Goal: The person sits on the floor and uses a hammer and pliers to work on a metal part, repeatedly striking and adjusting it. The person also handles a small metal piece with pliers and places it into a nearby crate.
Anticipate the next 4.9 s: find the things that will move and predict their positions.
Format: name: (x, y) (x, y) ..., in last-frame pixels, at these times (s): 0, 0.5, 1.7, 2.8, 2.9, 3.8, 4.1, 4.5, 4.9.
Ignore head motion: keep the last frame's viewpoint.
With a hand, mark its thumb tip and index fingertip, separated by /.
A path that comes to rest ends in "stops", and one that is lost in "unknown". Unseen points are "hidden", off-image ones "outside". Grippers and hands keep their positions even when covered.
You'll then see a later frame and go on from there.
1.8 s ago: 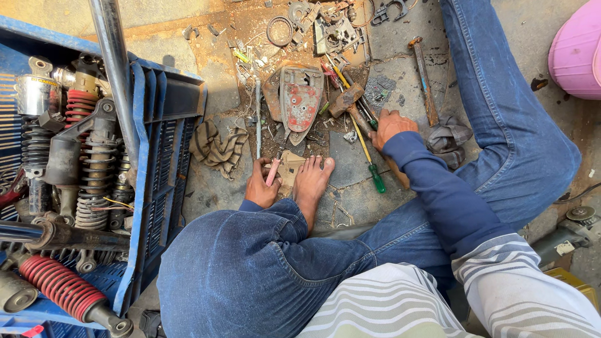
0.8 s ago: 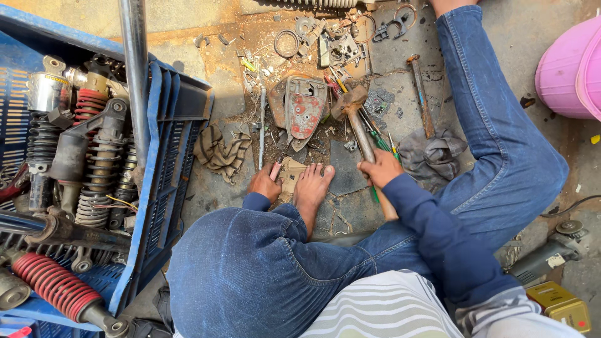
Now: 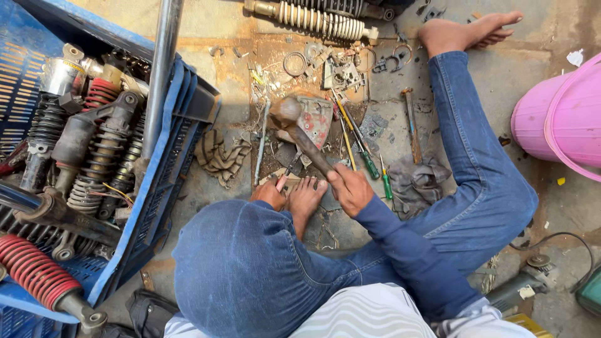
large hammer with wooden handle: (304, 141) (329, 132) (338, 137) (380, 147) (377, 141) (377, 141) (377, 141) (377, 141) (375, 147)
red-handled pliers: (284, 178) (281, 175) (277, 175) (291, 174) (291, 174) (265, 172) (266, 178) (272, 172) (271, 167)
metal clothes-iron soleplate: (315, 124) (306, 131) (310, 132) (311, 122) (312, 123) (285, 131) (293, 118) (300, 119) (302, 117)
left hand: (328, 181)/(319, 173) (326, 182)/(316, 175) (336, 182)/(326, 173) (333, 186)/(333, 173) (331, 190)/(331, 176) (276, 193)/(274, 182) (277, 199)/(277, 189) (285, 188)/(281, 183) (284, 185)/(276, 174)
right hand: (331, 172)/(336, 177) (340, 155)/(345, 162) (354, 163)/(357, 174) (366, 161)/(384, 154) (355, 154)/(368, 128) (290, 117)/(275, 107) (310, 130)/(305, 115) (341, 161)/(341, 147) (361, 154)/(382, 150)

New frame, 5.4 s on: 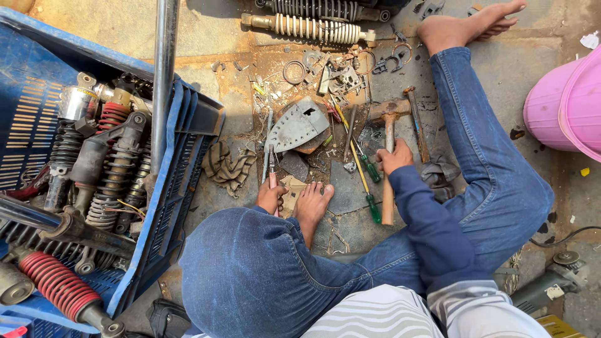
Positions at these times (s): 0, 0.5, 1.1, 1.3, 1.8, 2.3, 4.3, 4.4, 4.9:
large hammer with wooden handle: (390, 141) (318, 124) (332, 141) (356, 124) (338, 121) (328, 127) hidden hidden hidden
red-handled pliers: (272, 174) (269, 170) (259, 167) (259, 165) (263, 167) (272, 164) hidden hidden hidden
metal clothes-iron soleplate: (298, 125) (292, 133) (286, 127) (291, 127) (295, 128) (293, 128) outside stops
left hand: (287, 188)/(281, 184) (283, 185)/(278, 185) (271, 179)/(264, 179) (316, 186)/(313, 177) (338, 189)/(335, 179) (284, 176)/(277, 173) outside outside unknown
right hand: (377, 143)/(385, 138) (324, 137)/(337, 130) (338, 152)/(351, 148) (359, 151)/(369, 151) (340, 143)/(352, 141) (332, 148)/(345, 140) unknown

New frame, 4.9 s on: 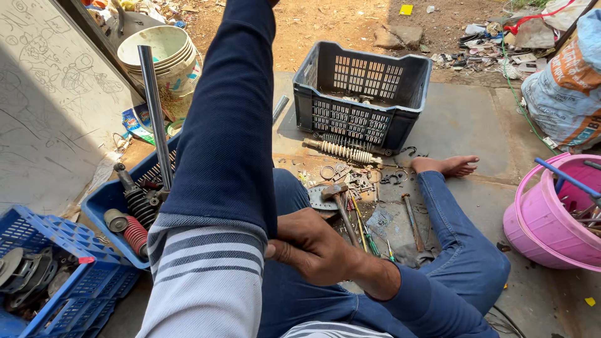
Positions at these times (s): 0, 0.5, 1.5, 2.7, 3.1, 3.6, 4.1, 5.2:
large hammer with wooden handle: (345, 215) (345, 215) (340, 185) (341, 188) (352, 145) (348, 187) (334, 200) (367, 152)
red-handled pliers: hidden hidden (299, 218) (296, 220) (296, 221) (295, 218) (294, 212) (294, 203)
right hand: (261, 251)/(259, 253) outside (346, 229)/(356, 222) (340, 222)/(343, 226) (360, 174)/(362, 184) (358, 213)/(363, 227) (345, 220)/(351, 227) (364, 174)/(364, 182)

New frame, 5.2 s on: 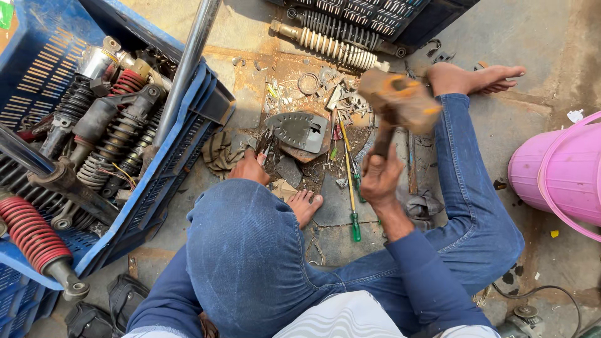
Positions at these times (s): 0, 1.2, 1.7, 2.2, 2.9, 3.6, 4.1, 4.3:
large hammer with wooden handle: (388, 127) (378, 161) (391, 164) stops
red-handled pliers: (262, 152) (259, 153) (271, 156) (271, 154) (282, 168) (299, 155) (324, 166) (361, 149)
metal clothes-iron soleplate: (299, 131) (302, 130) (310, 153) (306, 154) (319, 139) (321, 120) (312, 131) (309, 112)
small metal bracket piece: hidden hidden hidden hidden (345, 142) (349, 121) (342, 135) (341, 113)
left hand: (262, 159)/(251, 158) (262, 165)/(252, 158) (278, 166)/(271, 157) (276, 174)/(276, 161) (282, 176)/(300, 150) (283, 117)/(306, 119) (287, 129)/(286, 124) (273, 107)/(273, 103)
right hand: (375, 159)/(369, 156) (363, 171)/(367, 180) (380, 142)/(359, 136) (315, 176)/(311, 176) (335, 147)/(351, 140) (294, 169)/(289, 150) (318, 157)/(312, 157) (353, 165)/(355, 146)

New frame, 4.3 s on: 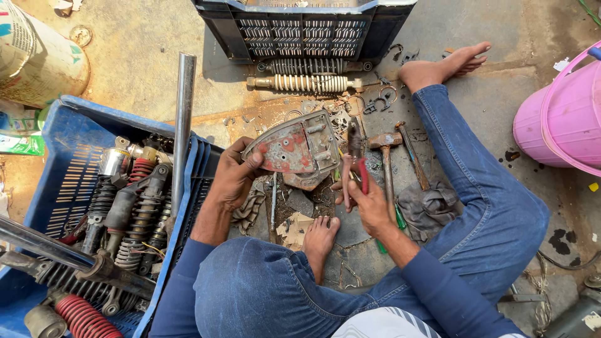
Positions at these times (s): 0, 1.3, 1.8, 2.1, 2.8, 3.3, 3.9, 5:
red-handled pliers: (354, 164) (374, 178) (374, 176) (367, 171) (391, 192) (373, 177) (399, 169) (406, 155)
metal clothes-iron soleplate: (293, 147) (337, 110) (336, 117) (326, 110) (340, 159) (335, 141) (332, 149) (288, 160)
small metal bracket piece: (321, 140) (352, 150) (357, 157) (349, 155) (364, 175) (346, 136) (367, 150) (422, 113)
left hand: (259, 154)/(260, 150) (320, 56)/(316, 63) (350, 76)/(318, 57) (341, 74)/(302, 60) (362, 116)/(331, 120) (345, 102)/(361, 106) (340, 104)/(314, 131) (312, 125)/(285, 143)
right hand: (350, 181)/(348, 163) (368, 193)/(368, 165) (353, 194)/(353, 184) (351, 183)/(347, 178) (387, 216)/(385, 191) (359, 206)/(354, 199) (404, 190)/(402, 171) (401, 159)/(390, 155)

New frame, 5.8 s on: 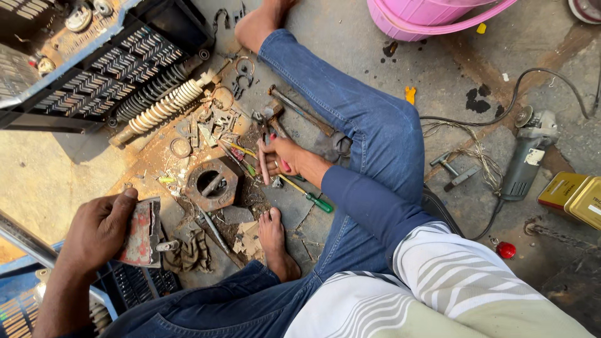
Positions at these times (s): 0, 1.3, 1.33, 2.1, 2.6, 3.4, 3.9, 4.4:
red-handled pliers: (269, 150) (244, 167) (243, 166) (238, 162) (235, 158) stops
metal clothes-iron soleplate: (136, 233) (215, 228) (215, 226) (210, 213) (200, 208) (187, 207) stops
small metal bracket piece: (262, 115) (221, 157) (221, 156) (215, 148) (201, 143) (187, 144) (192, 138) (192, 141)
left hand: (131, 189)/(126, 219) (221, 190)/(208, 185) (221, 190)/(208, 184) (210, 179)/(193, 183) (198, 173)/(186, 168) (195, 177)/(168, 182) stops
right hand: (257, 143)/(252, 157) (233, 181)/(235, 175) (232, 181)/(233, 173) (229, 176)/(224, 155) (230, 170)/(227, 151) (233, 170)/(234, 150) (237, 170)/(239, 148) (238, 171)/(237, 150)

